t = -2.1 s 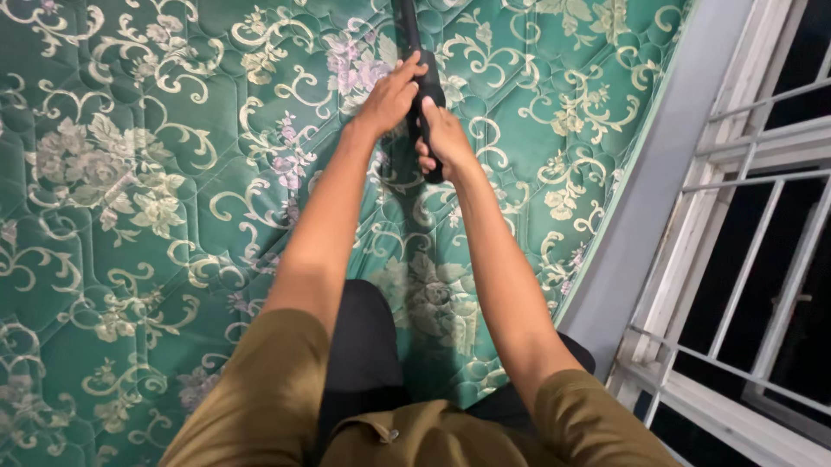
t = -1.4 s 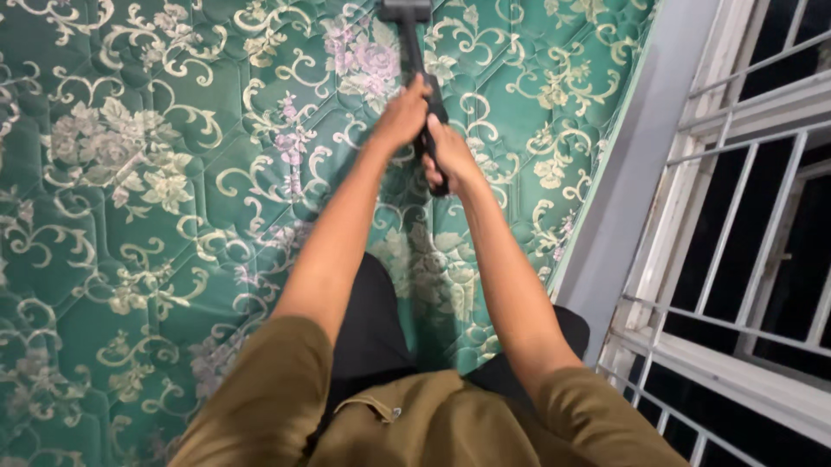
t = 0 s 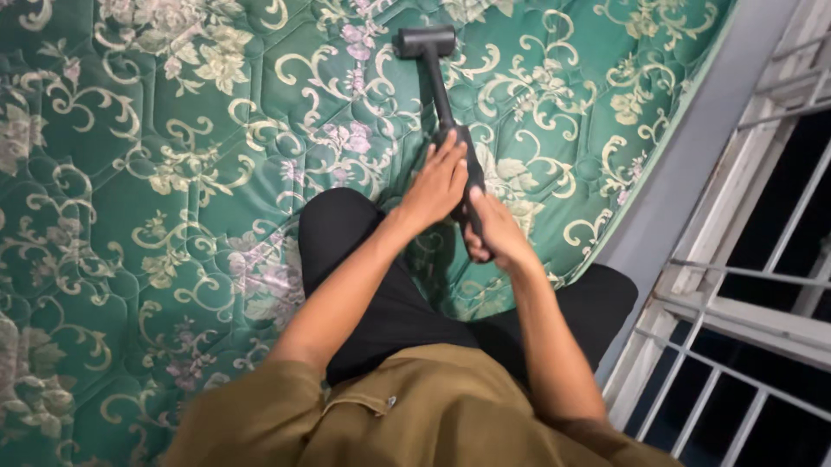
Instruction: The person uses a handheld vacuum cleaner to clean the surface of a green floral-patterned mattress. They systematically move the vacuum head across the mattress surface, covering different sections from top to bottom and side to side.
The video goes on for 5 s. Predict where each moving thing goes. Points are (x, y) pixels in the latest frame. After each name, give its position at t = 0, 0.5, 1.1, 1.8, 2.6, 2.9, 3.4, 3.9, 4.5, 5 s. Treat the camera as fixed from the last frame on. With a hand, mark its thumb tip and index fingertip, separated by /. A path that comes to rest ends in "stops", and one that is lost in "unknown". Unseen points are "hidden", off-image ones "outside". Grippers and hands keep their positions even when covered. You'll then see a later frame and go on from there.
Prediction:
black handheld vacuum cleaner: (458, 143) (411, 98) (360, 84) (306, 63) (253, 14) (286, 64) (311, 62) (345, 44) (351, 34) outside
left hand: (460, 167)/(460, 148) (408, 109)/(407, 93) (361, 96)/(362, 81) (304, 73)/(308, 59) (248, 21)/(254, 6) (293, 84)/(295, 71) (311, 74)/(312, 57) (344, 58)/(352, 44) (348, 49)/(351, 32) outside
right hand: (477, 190)/(469, 215) (425, 131)/(422, 160) (375, 113)/(379, 143) (313, 88)/(324, 118) (258, 33)/(270, 67) (305, 99)/(313, 129) (318, 93)/(324, 124) (349, 78)/(350, 103) (353, 72)/(354, 95) outside/(334, 34)

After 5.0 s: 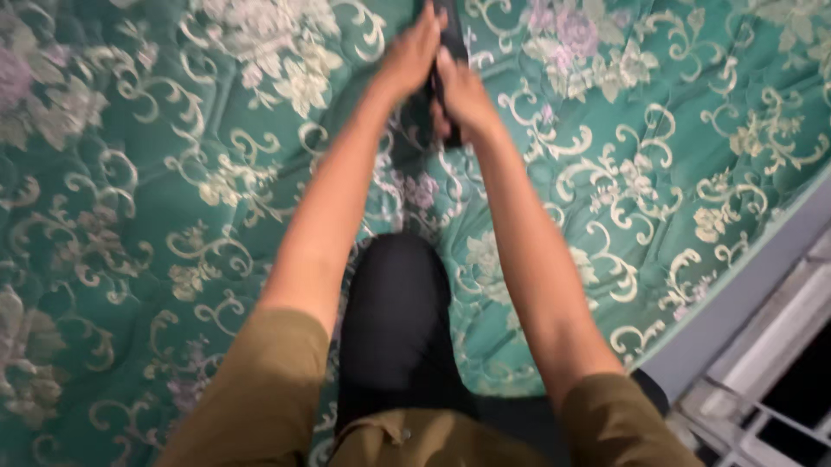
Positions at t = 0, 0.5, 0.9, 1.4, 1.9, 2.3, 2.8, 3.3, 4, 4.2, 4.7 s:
black handheld vacuum cleaner: (448, 23) (491, 122) (502, 133) (491, 148) (468, 144) (456, 199) (426, 191) (368, 154) (354, 113) (340, 91) (333, 79)
left hand: (435, 22)/(441, 10) (477, 141)/(482, 122) (494, 145)/(499, 122) (490, 149)/(490, 130) (468, 137)/(461, 117) (457, 209)/(451, 178) (436, 208)/(432, 182) (370, 166)/(375, 146) (358, 130)/(354, 106) (344, 105)/(343, 76) (339, 88)/(340, 68)
right hand: (444, 49)/(435, 86) (488, 171)/(473, 191) (507, 177)/(496, 216) (498, 194)/(489, 220) (481, 194)/(473, 220) (469, 246)/(462, 274) (440, 247)/(435, 270) (379, 205)/(380, 228) (357, 155)/(360, 183) (343, 126)/(346, 159) (334, 120)/(339, 147)

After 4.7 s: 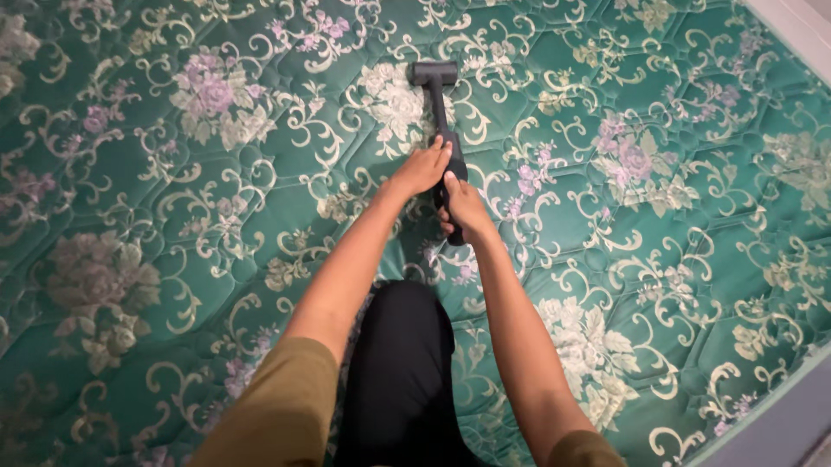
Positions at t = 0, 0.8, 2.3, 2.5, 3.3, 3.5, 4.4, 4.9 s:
black handheld vacuum cleaner: (449, 147) (506, 231) (691, 371) (691, 378) (649, 362) (544, 281) (487, 259) (406, 203)
left hand: (448, 155)/(449, 143) (496, 257)/(495, 234) (669, 390)/(652, 361) (683, 397)/(663, 366) (642, 387)/(617, 355) (540, 308)/(524, 290) (498, 287)/(492, 266) (413, 232)/(414, 218)
right hand: (448, 173)/(443, 194) (512, 272)/(502, 283) (756, 434)/(749, 460) (760, 432)/(755, 461) (711, 410)/(714, 436) (578, 314)/(588, 352) (518, 294)/(533, 335) (433, 238)/(439, 262)

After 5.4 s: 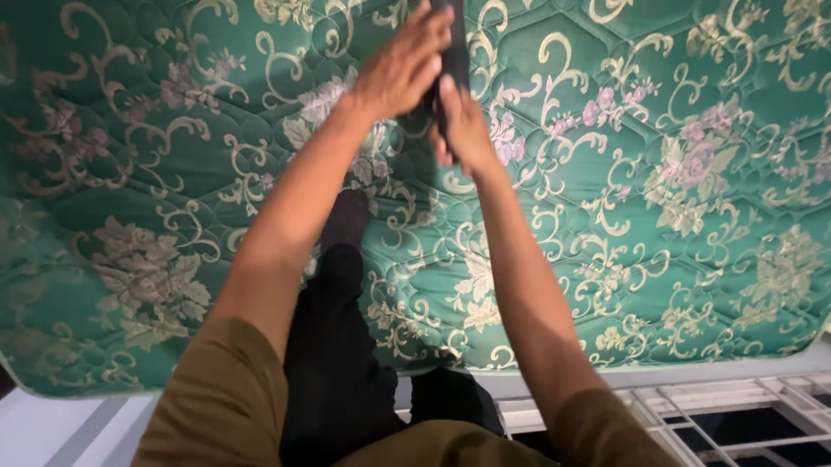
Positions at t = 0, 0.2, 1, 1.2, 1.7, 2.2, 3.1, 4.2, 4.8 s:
black handheld vacuum cleaner: (452, 29) (449, 41) (416, 141) (411, 131) (480, 237) (502, 295) (522, 358) (386, 282) (368, 286)
left hand: (434, 66)/(449, 41) (433, 75)/(440, 55) (409, 173)/(410, 152) (404, 165)/(407, 143) (466, 259)/(471, 244) (495, 310)/(493, 284) (485, 331)/(486, 299) (370, 313)/(377, 287) (317, 333)/(324, 303)
right hand: (448, 89)/(438, 117) (444, 98)/(434, 124) (412, 208)/(414, 185) (416, 177)/(407, 196) (477, 274)/(467, 288) (504, 325)/(493, 338) (540, 387)/(535, 391) (389, 313)/(391, 310) (375, 314)/(372, 323)

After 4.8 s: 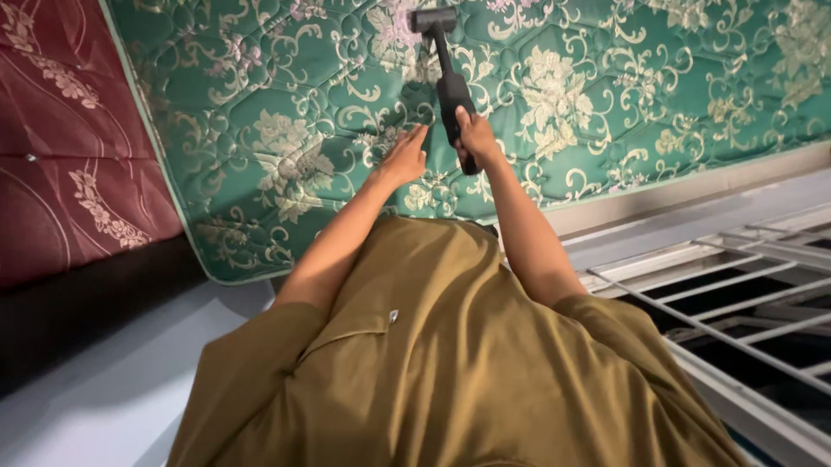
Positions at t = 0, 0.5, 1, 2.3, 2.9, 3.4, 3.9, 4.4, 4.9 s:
black handheld vacuum cleaner: (452, 91) (447, 103) (466, 168) (455, 53) (477, 32) (498, 72) (521, 82) (520, 70) outside
left hand: (421, 154)/(422, 125) (419, 174)/(417, 144) (420, 178)/(420, 146) (413, 141)/(407, 113) (449, 100)/(459, 64) (481, 108)/(493, 76) (490, 110)/(493, 79) (478, 92)/(476, 59) (455, 87)/(448, 50)
right hand: (462, 112)/(460, 134) (454, 129)/(454, 150) (475, 188)/(480, 208) (467, 80)/(464, 104) (480, 58)/(477, 81) (498, 96)/(497, 119) (526, 99)/(526, 122) (523, 96)/(521, 118) outside/(481, 20)

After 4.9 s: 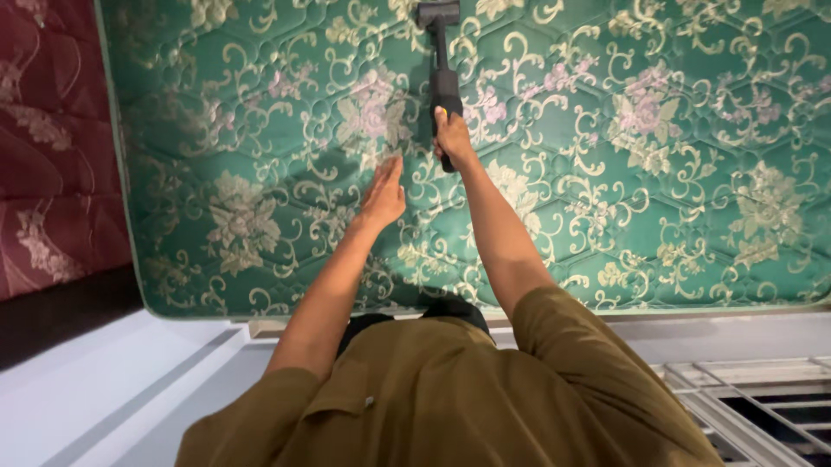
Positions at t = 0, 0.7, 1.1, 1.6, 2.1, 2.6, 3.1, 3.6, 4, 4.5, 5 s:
black handheld vacuum cleaner: (445, 86) (407, 104) (390, 199) (368, 213) (338, 167) (324, 162) (369, 217) (396, 260) (403, 208) (416, 182) (408, 223)
left hand: (400, 189)/(397, 156) (371, 218)/(366, 189) (366, 227)/(369, 200) (327, 230)/(332, 201) (310, 229)/(310, 199) (310, 229)/(313, 197) (338, 243)/(345, 215) (353, 248)/(361, 220) (362, 246)/(371, 218) (367, 237)/(376, 209) (378, 235)/(392, 208)
right hand: (439, 112)/(440, 130) (406, 132)/(414, 145) (392, 224)/(397, 244) (365, 238)/(377, 247) (338, 192)/(346, 206) (325, 181)/(332, 197) (369, 243)/(379, 255) (387, 281)/(394, 291) (397, 229)/(397, 244) (407, 204)/(407, 219) (399, 242)/(398, 257)

